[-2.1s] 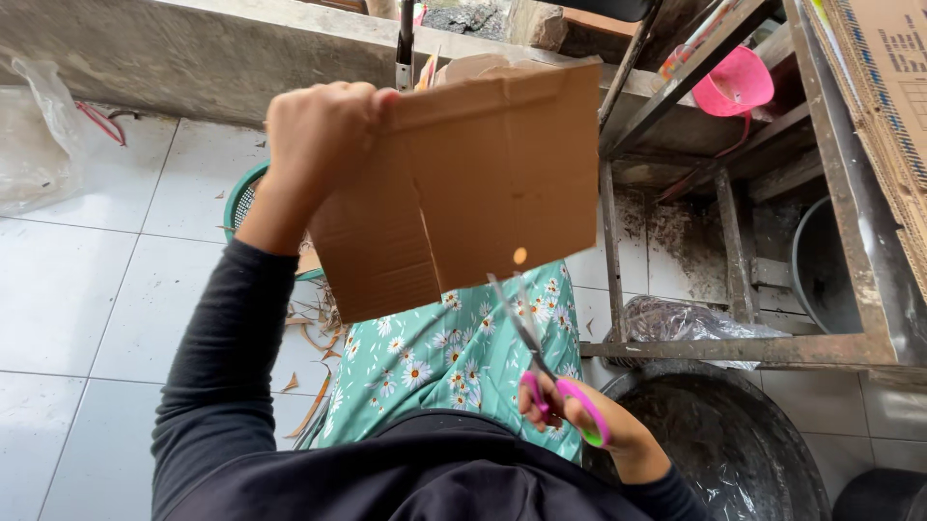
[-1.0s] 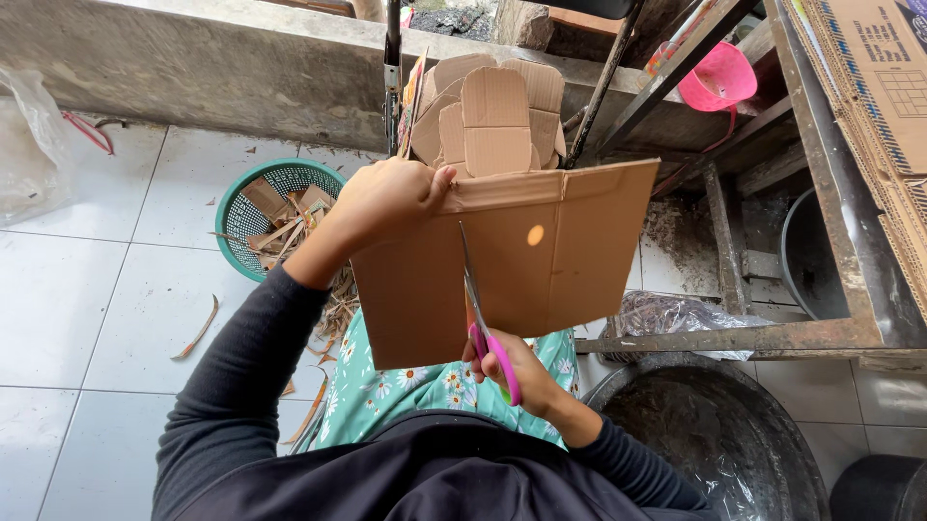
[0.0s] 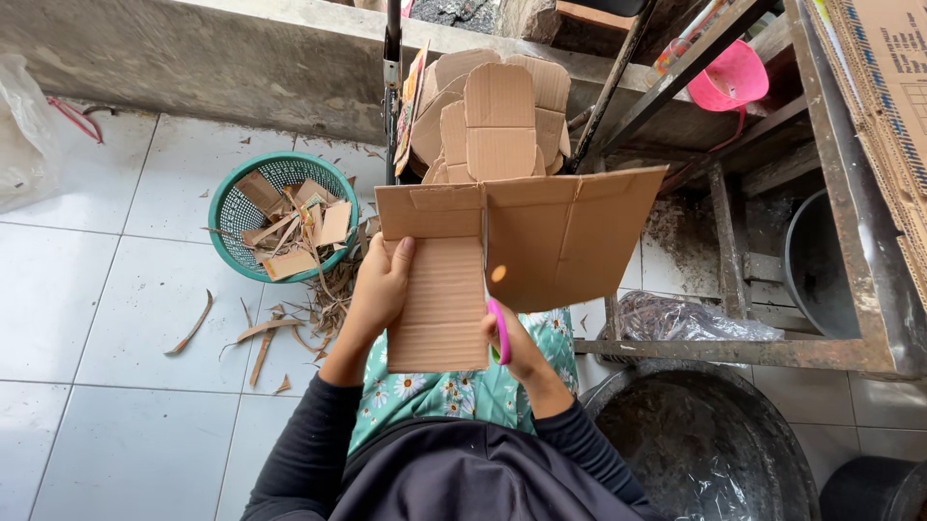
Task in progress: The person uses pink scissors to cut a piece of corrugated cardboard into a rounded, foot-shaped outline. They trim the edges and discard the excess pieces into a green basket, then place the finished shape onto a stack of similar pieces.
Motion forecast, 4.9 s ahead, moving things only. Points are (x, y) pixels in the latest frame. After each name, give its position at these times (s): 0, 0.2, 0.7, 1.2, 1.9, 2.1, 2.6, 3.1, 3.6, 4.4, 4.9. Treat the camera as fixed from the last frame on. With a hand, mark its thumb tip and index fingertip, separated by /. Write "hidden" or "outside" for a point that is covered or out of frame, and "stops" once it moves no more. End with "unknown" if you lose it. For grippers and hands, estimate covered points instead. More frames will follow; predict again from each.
pink scissors: (492, 301) (494, 296) (478, 309) (475, 272) (450, 240) (443, 228) (436, 239) (395, 255) (388, 253) (352, 218) (347, 251)
corrugated cardboard piece: (490, 260) (489, 261) (481, 263) (460, 268) (424, 251) (418, 251) (333, 249) (332, 261) (308, 245) (265, 194) (233, 229)
left hand: (407, 239)/(404, 235) (407, 243)/(399, 233) (372, 196)/(358, 204) (389, 229)/(376, 221) (377, 236)/(363, 223) (372, 241)/(361, 227) (289, 227)/(297, 223) (275, 230)/(283, 229) (251, 212)/(251, 215) (227, 225)/(200, 225) (297, 217)/(298, 211)
right hand: (484, 309)/(468, 313) (484, 309)/(478, 312) (467, 328)/(467, 333) (469, 278)/(462, 298) (445, 236)/(438, 262) (437, 228)/(425, 254) (418, 252)/(417, 255) (376, 275)/(388, 276) (377, 271)/(380, 274) (337, 228)/(355, 251) (332, 259)/(342, 275)

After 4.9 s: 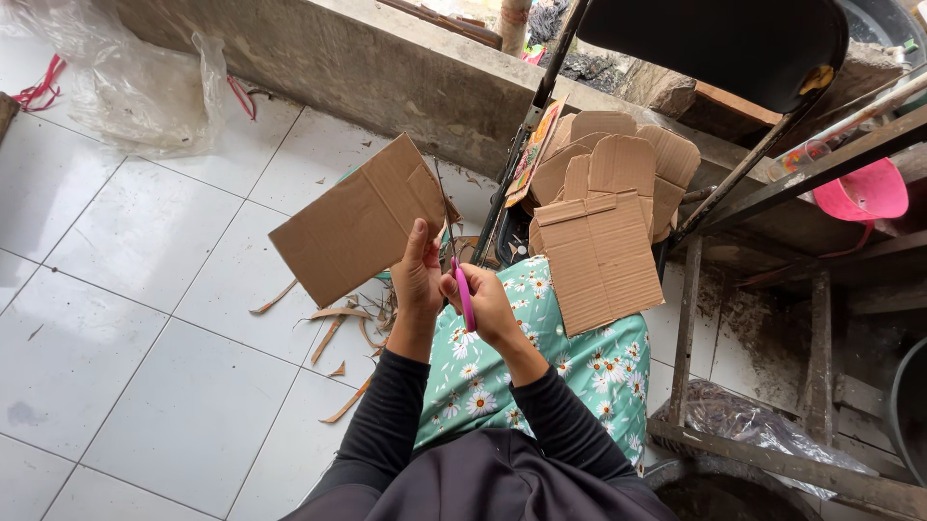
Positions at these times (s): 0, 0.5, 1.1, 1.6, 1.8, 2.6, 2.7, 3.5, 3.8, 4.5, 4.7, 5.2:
pink scissors: (458, 269) (449, 256) (468, 255) (467, 258) (474, 255) (462, 252) (465, 253) (479, 256) (480, 253) (475, 248) (472, 252) (475, 262)
corrugated cardboard piece: (362, 220) (347, 226) (344, 222) (340, 225) (346, 214) (319, 159) (333, 164) (408, 233) (408, 231) (399, 203) (400, 205) (371, 211)
left hand: (420, 225)/(420, 218) (410, 225)/(405, 222) (414, 249)/(412, 235) (415, 250)/(413, 237) (420, 260)/(418, 250) (331, 197)/(329, 185) (329, 200)/(335, 191) (362, 226)/(365, 249) (363, 217)/(355, 237) (335, 258)/(319, 262) (405, 270)/(437, 254) (422, 231)/(413, 220)
right hand: (444, 273)/(445, 289) (437, 254)/(433, 275) (449, 270)/(452, 269) (455, 269)/(459, 284) (461, 269)/(462, 275) (449, 258)/(456, 274) (449, 259)/(452, 266) (462, 262)/(472, 281) (470, 263)/(468, 273) (460, 252)/(465, 267) (453, 258)/(458, 266) (454, 271)/(463, 284)

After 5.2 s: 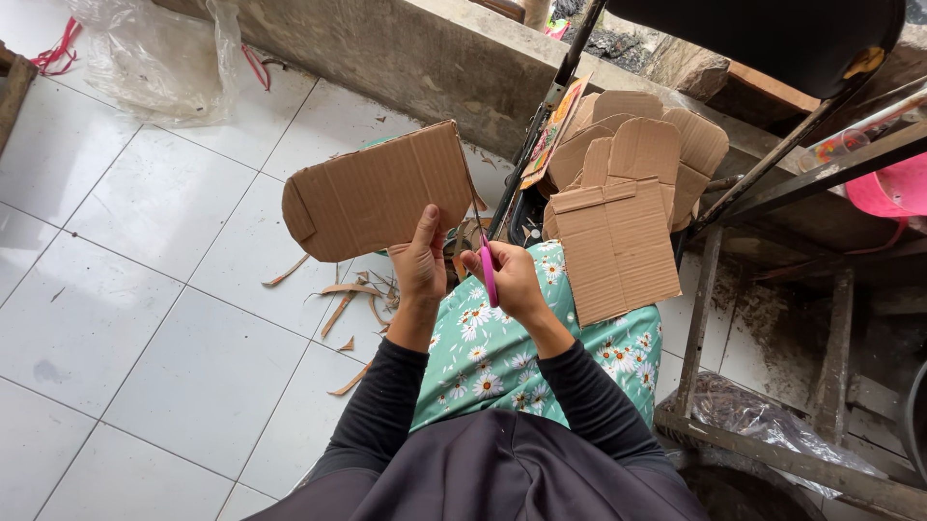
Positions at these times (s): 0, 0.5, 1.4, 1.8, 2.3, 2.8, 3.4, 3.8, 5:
pink scissors: (484, 246) (485, 243) (488, 238) (475, 215) (483, 233) (483, 257) (495, 268) (500, 271) (489, 270)
corrugated cardboard piece: (380, 192) (374, 204) (358, 165) (379, 162) (412, 229) (424, 251) (433, 264) (435, 264) (388, 223)
left hand: (431, 214)/(422, 202) (437, 227)/(428, 214) (403, 225)/(393, 194) (399, 220)/(397, 197) (364, 198)/(376, 201) (371, 200)/(382, 210) (395, 204)/(397, 215) (414, 204)/(410, 214) (450, 244)/(445, 225)
right hand: (463, 255)/(471, 268) (464, 254)/(475, 257) (470, 251)/(482, 261) (461, 226)/(467, 244) (462, 261)/(468, 250) (463, 299)/(491, 272) (474, 296)/(496, 281) (478, 304)/(494, 283) (468, 285)/(477, 287)

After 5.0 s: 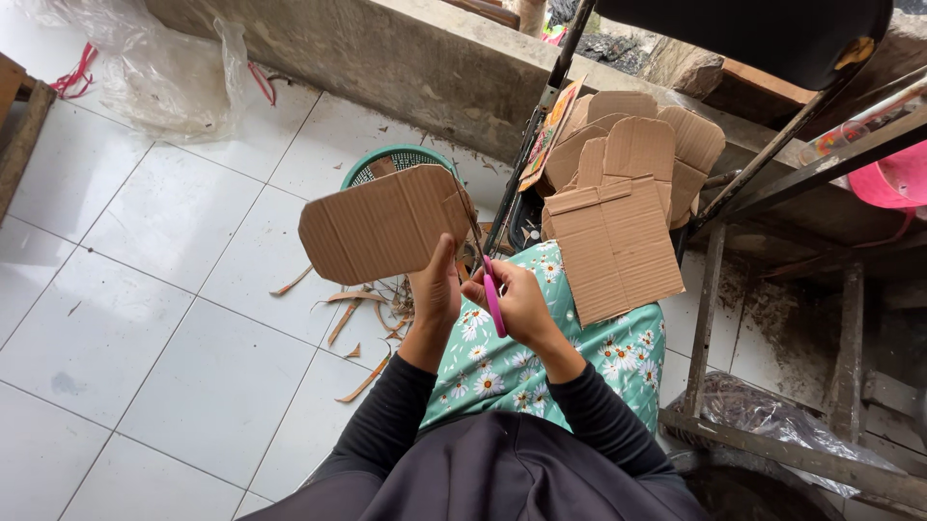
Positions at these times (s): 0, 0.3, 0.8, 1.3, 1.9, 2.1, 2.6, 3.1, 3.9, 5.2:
pink scissors: (485, 268) (491, 268) (485, 262) (483, 255) (488, 250) (489, 254) (473, 239) (492, 203) (609, 318) (580, 376)
corrugated cardboard piece: (385, 224) (384, 220) (376, 227) (377, 219) (365, 194) (353, 177) (322, 166) (404, 192) (525, 189) (703, 193)
corrugated cardboard sheet with folded edge: (614, 249) (614, 249) (614, 249) (614, 249) (614, 249) (614, 249) (614, 249) (614, 249) (614, 249) (532, 199)
left hand: (447, 243)/(442, 225) (456, 241)/(443, 220) (450, 246)/(436, 223) (446, 252)/(437, 229) (428, 260)/(420, 224) (415, 255)/(409, 218) (402, 229)/(397, 210) (385, 212)/(405, 212) (492, 200)/(481, 184) (441, 181)/(450, 181)
right hand: (464, 283)/(474, 285) (469, 283)/(477, 283) (469, 276)/(470, 280) (466, 275)/(470, 260) (466, 278)/(483, 265) (468, 273)/(492, 278) (453, 236)/(462, 252) (470, 228)/(471, 223) (574, 329)/(580, 313) (567, 386)/(551, 370)

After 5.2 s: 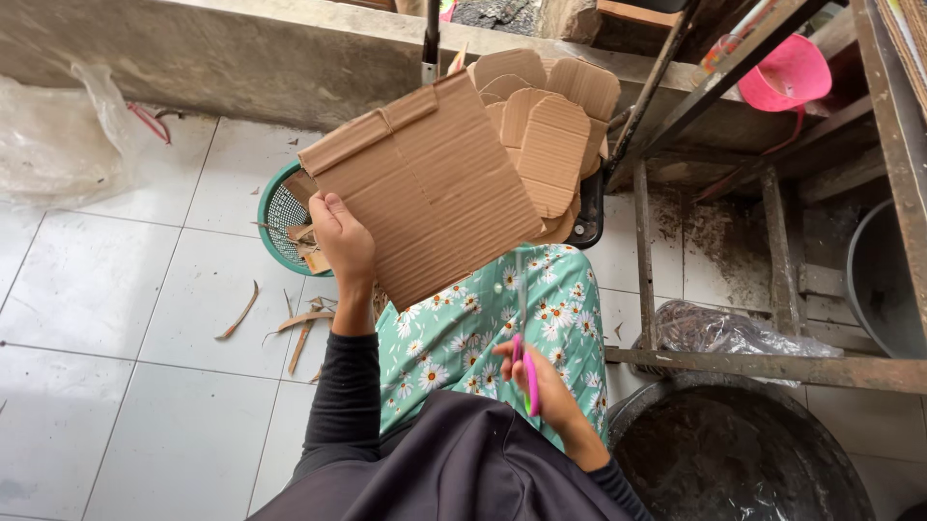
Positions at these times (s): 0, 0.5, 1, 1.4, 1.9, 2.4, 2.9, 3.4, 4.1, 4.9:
pink scissors: (523, 347) (491, 351) (493, 345) (496, 347) (497, 336) (493, 326) (482, 331) (489, 333) (492, 337) (484, 347)
corrugated cardboard sheet with folded edge: (423, 188) (449, 192) (445, 194) (437, 196) (441, 195) (449, 204) (441, 211) (439, 213) (463, 238) (469, 241)
left hand: (330, 191)/(342, 188) (349, 175)/(360, 174) (347, 173)/(359, 176) (345, 178)/(354, 179) (341, 187)/(347, 186) (349, 195)/(355, 193) (338, 200)/(346, 195) (338, 204)/(345, 198) (358, 215)/(362, 214) (349, 199)/(365, 200)
right hand: (512, 361)/(497, 349) (483, 385)/(473, 372) (496, 376)/(479, 372) (489, 371)/(484, 374) (485, 353)/(484, 358) (476, 347)/(477, 350) (477, 373)/(470, 345) (479, 353)/(481, 351) (475, 354)/(477, 341) (501, 377)/(464, 357)

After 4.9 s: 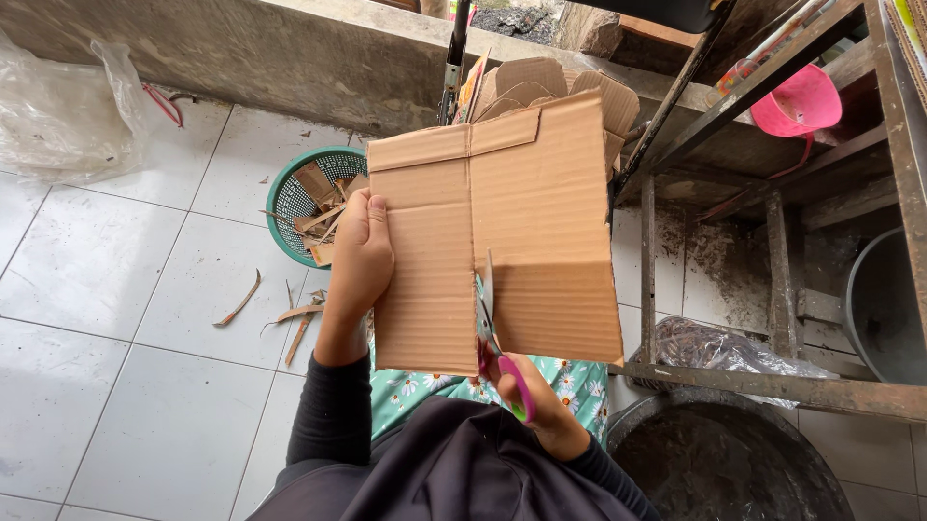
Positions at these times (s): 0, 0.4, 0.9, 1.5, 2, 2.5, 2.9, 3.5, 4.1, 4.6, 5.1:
pink scissors: (495, 347) (512, 342) (496, 336) (487, 316) (519, 364) (506, 342) (514, 339) (529, 309) (522, 313) (531, 307) (502, 279)
corrugated cardboard sheet with folded edge: (492, 239) (501, 250) (479, 250) (469, 245) (351, 167) (465, 206) (490, 239) (506, 264) (498, 280) (495, 306) (451, 295)
left hand: (377, 193)/(390, 196) (388, 213)/(389, 207) (371, 229)/(366, 217) (360, 231)/(351, 226) (264, 156)/(262, 150) (383, 187)/(383, 175) (389, 208)/(392, 192) (422, 240)/(422, 238) (425, 248)/(423, 246) (450, 262)/(444, 272) (432, 251)/(433, 261)
right hand: (512, 376)/(474, 356) (511, 370)/(497, 357) (486, 356)/(485, 370) (480, 325)/(476, 337) (540, 392)/(492, 382) (529, 371)/(482, 376) (542, 373)/(487, 364) (524, 329)/(494, 295) (511, 323)/(502, 332) (528, 307)/(514, 322) (502, 278)/(495, 301)

